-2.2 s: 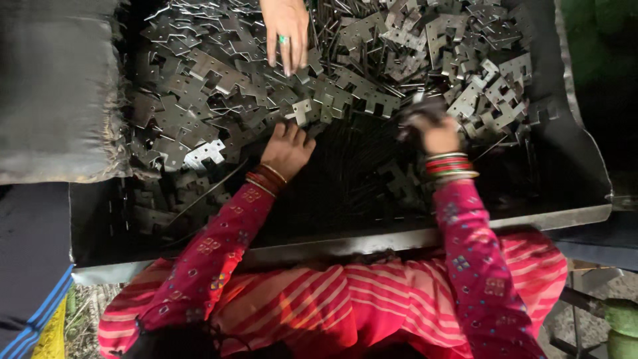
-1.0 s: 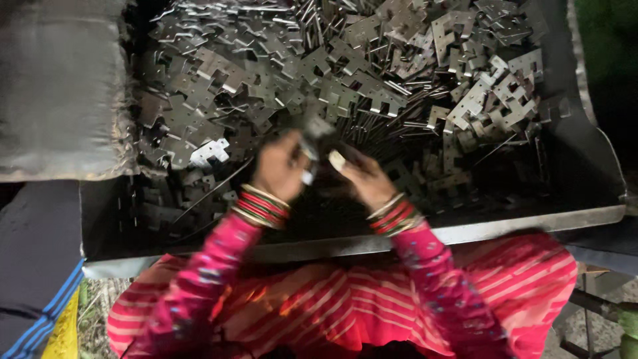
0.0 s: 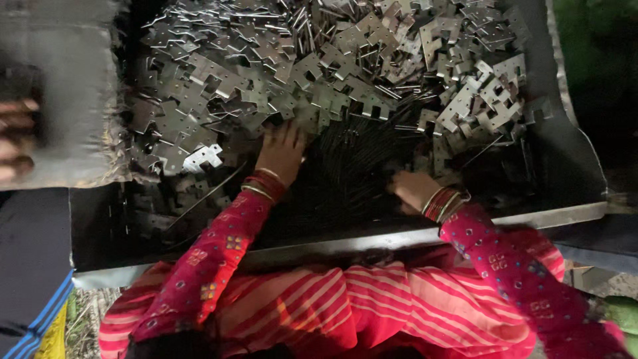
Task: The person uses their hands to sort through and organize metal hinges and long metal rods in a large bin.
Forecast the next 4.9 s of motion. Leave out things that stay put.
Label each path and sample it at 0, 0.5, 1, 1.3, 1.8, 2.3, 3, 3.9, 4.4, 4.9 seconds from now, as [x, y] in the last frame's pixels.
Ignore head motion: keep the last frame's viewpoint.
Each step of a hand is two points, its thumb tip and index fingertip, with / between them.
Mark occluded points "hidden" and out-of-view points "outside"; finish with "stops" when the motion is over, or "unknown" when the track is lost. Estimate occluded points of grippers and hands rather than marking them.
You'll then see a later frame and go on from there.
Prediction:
notched metal hinge leaf: [297, 120] [296, 121] [296, 141] [287, 138] [336, 160] [3, 89] [6, 110] [6, 110] hidden hidden
hinge leaf with pin: [399, 177] [392, 151] [365, 166] [377, 159] [342, 158] [11, 84] [26, 113] [26, 113] hidden hidden
notched metal hinge leaf: hidden hidden hidden hidden hidden hidden [274, 125] [300, 116] [285, 118] [20, 73]
hinge leaf with pin: hidden hidden hidden hidden hidden hidden [417, 160] [417, 150] [302, 117] [30, 72]
left hand: [302, 156]/[303, 130] [293, 146]/[297, 135] [287, 122]/[298, 119] [279, 126]/[279, 110] [337, 176]/[323, 152] [24, 111]/[9, 93] [284, 145]/[285, 130] [289, 120]/[286, 106] [273, 136]/[279, 117] [72, 101]/[52, 89]
right hand: [409, 203]/[403, 192] [402, 141]/[390, 136] [367, 179]/[359, 174] [373, 178]/[372, 159] [354, 156]/[342, 160] [377, 200]/[390, 193] [438, 131]/[406, 145] [421, 130]/[407, 125] [359, 165]/[369, 146] [416, 164]/[437, 156]

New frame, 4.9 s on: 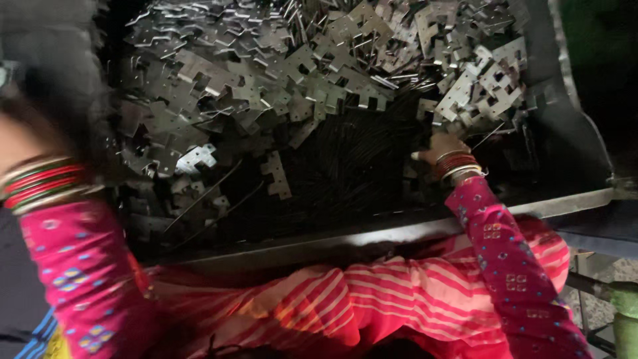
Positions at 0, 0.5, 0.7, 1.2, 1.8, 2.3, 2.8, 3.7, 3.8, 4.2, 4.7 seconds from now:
notched metal hinge leaf: [4, 78] [11, 97] hidden hidden hidden hidden hidden hidden hidden hidden hidden
hinge leaf with pin: [8, 78] [19, 94] [19, 94] [19, 94] [19, 94] hidden hidden hidden hidden hidden hidden
notched metal hinge leaf: [276, 175] [271, 159] [270, 153] [310, 139] [301, 130] [303, 136] [289, 126] outside outside outside hidden
hinge leaf with pin: hidden hidden hidden [440, 122] [427, 136] [408, 122] [462, 98] outside outside [12, 102] hidden
hinge leaf with pin: hidden hidden hidden hidden hidden [396, 154] [396, 154] [396, 154] [396, 154] [412, 120] [405, 118]
left hand: [59, 105]/[38, 93] [285, 176]/[286, 174] [282, 176]/[281, 176] [300, 148]/[299, 133] [294, 138]/[292, 127] [296, 141]/[293, 132] [287, 130]/[284, 120] [42, 107]/outside [28, 106]/outside [257, 144]/[256, 140] [258, 156]/[258, 138]
right hand: [417, 157]/[438, 148] [416, 150]/[437, 143] [397, 148]/[411, 139] [454, 107]/[448, 107] [417, 134]/[420, 130] [399, 126]/[411, 123] [436, 100]/[444, 92] [410, 147]/[429, 137] [412, 150]/[429, 139] [431, 120]/[437, 110] [396, 125]/[412, 123]

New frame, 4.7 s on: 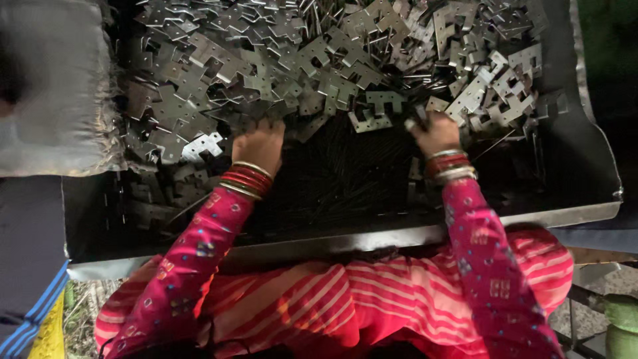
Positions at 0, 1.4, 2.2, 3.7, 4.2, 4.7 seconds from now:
hinge leaf with pin: [419, 118] [438, 119] [20, 63] hidden hidden hidden
notched metal hinge leaf: [263, 116] [292, 123] [10, 63] hidden hidden hidden
notched metal hinge leaf: hidden hidden hidden [270, 111] [263, 105] [316, 120]
hinge leaf with pin: [370, 121] [370, 121] [366, 118] [356, 138] [384, 118] [324, 120]
left hand: [268, 148]/[270, 130] [283, 109]/[285, 95] [50, 91]/outside [263, 103]/[266, 89] [250, 91]/[256, 83] [310, 144]/[303, 119]
right hand: [409, 124]/[425, 123] [446, 98]/[438, 97] [364, 129]/[367, 114] [355, 148]/[351, 132] [369, 125]/[368, 117] [355, 149]/[346, 139]

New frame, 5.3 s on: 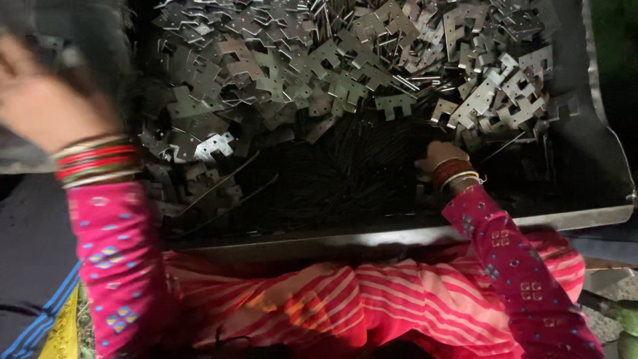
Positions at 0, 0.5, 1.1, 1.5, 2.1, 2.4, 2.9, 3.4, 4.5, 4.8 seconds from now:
notched metal hinge leaf: [48, 48] [22, 75] [22, 75] hidden hidden hidden hidden hidden hidden hidden
hinge leaf with pin: [62, 52] [44, 76] [44, 76] hidden hidden hidden hidden hidden hidden hidden
notched metal hinge leaf: hidden [268, 120] [317, 143] [307, 132] [314, 136] [188, 47] [57, 67] [38, 83] hidden hidden
hinge leaf with pin: hidden [481, 134] [338, 184] [403, 141] [327, 135] [199, 46] [74, 67] [63, 86] hidden hidden
notched metal hinge leaf: hidden hidden hidden hidden hidden hidden hidden [306, 127] [313, 126] [347, 145]
hinge leaf with pin: hidden hidden hidden hidden hidden hidden hidden [489, 156] [447, 133] [403, 158]
left hand: [71, 84]/[4, 49] [283, 147]/[279, 137] [315, 142]/[309, 133] [306, 126]/[305, 121] [310, 133]/[313, 116] [188, 86]/[180, 45] [70, 79]/[39, 56] [312, 149]/[312, 141] [287, 139]/[304, 116] [334, 164]/[337, 136]
right hand: [417, 166]/[432, 159] [535, 106]/[471, 109] [346, 188]/[346, 183] [389, 157]/[384, 138] [380, 154]/[364, 149] [422, 170]/[441, 154] [426, 146]/[443, 134] [517, 134]/[500, 129] [421, 137]/[423, 123] [397, 146]/[384, 142]

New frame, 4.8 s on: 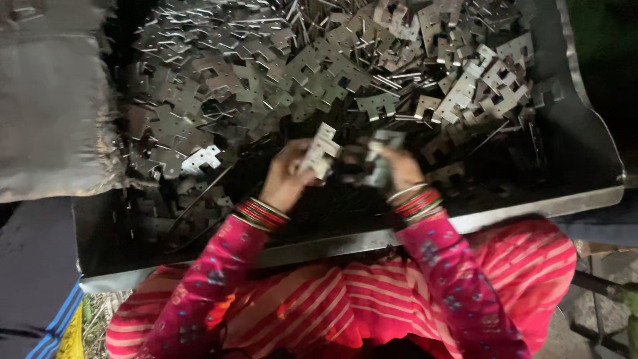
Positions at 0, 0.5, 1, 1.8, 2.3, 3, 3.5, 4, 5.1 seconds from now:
notched metal hinge leaf: [320, 152] [232, 102] [24, 94] [20, 111] [20, 111] [20, 111] hidden hidden hidden
hinge leaf with pin: [381, 158] [241, 103] [38, 93] [42, 115] [42, 115] [42, 115] hidden hidden hidden
notched metal hinge leaf: hidden hidden hidden [278, 108] [290, 136] [292, 129] [263, 107] [31, 85] [26, 110]
hinge leaf with pin: hidden hidden hidden [423, 122] [386, 142] [394, 141] [270, 109] [38, 85] [35, 112]
hinge leaf with pin: hidden hidden hidden hidden hidden hidden hidden [443, 145] [401, 121]
left hand: [314, 170]/[315, 142] [219, 127]/[233, 108] [38, 121]/[7, 87] [297, 125]/[301, 101] [267, 146]/[267, 127] [283, 139]/[282, 124] [244, 134]/[246, 114] [98, 115]/[74, 102] [268, 144]/[277, 134]
right hand: [377, 146]/[365, 143] [402, 179]/[417, 172] [404, 180]/[417, 169] [423, 114]/[418, 119] [379, 151]/[387, 145] [384, 137]/[375, 129] [370, 166]/[382, 154] [438, 178]/[442, 162] [410, 129]/[402, 109]

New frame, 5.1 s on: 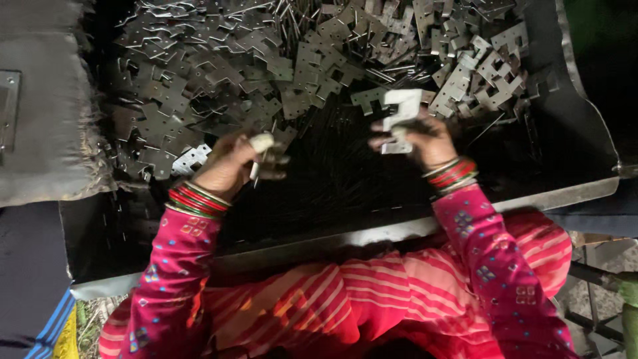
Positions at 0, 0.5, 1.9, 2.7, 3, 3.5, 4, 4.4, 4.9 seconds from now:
notched metal hinge leaf: [263, 160] [315, 177] outside outside outside outside hidden hidden hidden
hinge leaf with pin: [401, 122] [391, 137] outside [7, 99] [7, 99] [7, 99] hidden hidden hidden
notched metal hinge leaf: hidden hidden hidden [277, 132] [286, 135] [340, 160] [40, 58] outside outside
hinge leaf with pin: hidden hidden hidden [453, 126] [384, 138] [352, 158] [48, 55] [3, 116] [3, 116]
notched metal hinge leaf: hidden hidden hidden [451, 92] [451, 92] [451, 92] [450, 89] [431, 95] [489, 116]
left hand: [263, 144]/[272, 133] [319, 179]/[318, 165] [21, 127]/[5, 122] [281, 153]/[285, 136] [286, 144]/[281, 132] [339, 175]/[330, 143] [60, 129]/[38, 94] [124, 115]/[104, 105] [251, 135]/[249, 128]
right hand: [409, 128]/[400, 108] [390, 146]/[389, 132] [422, 155]/[434, 125] [448, 123]/[436, 116] [380, 152]/[383, 139] [359, 158]/[351, 144] [421, 121]/[451, 106] [421, 110]/[437, 83] [499, 105]/[480, 99]

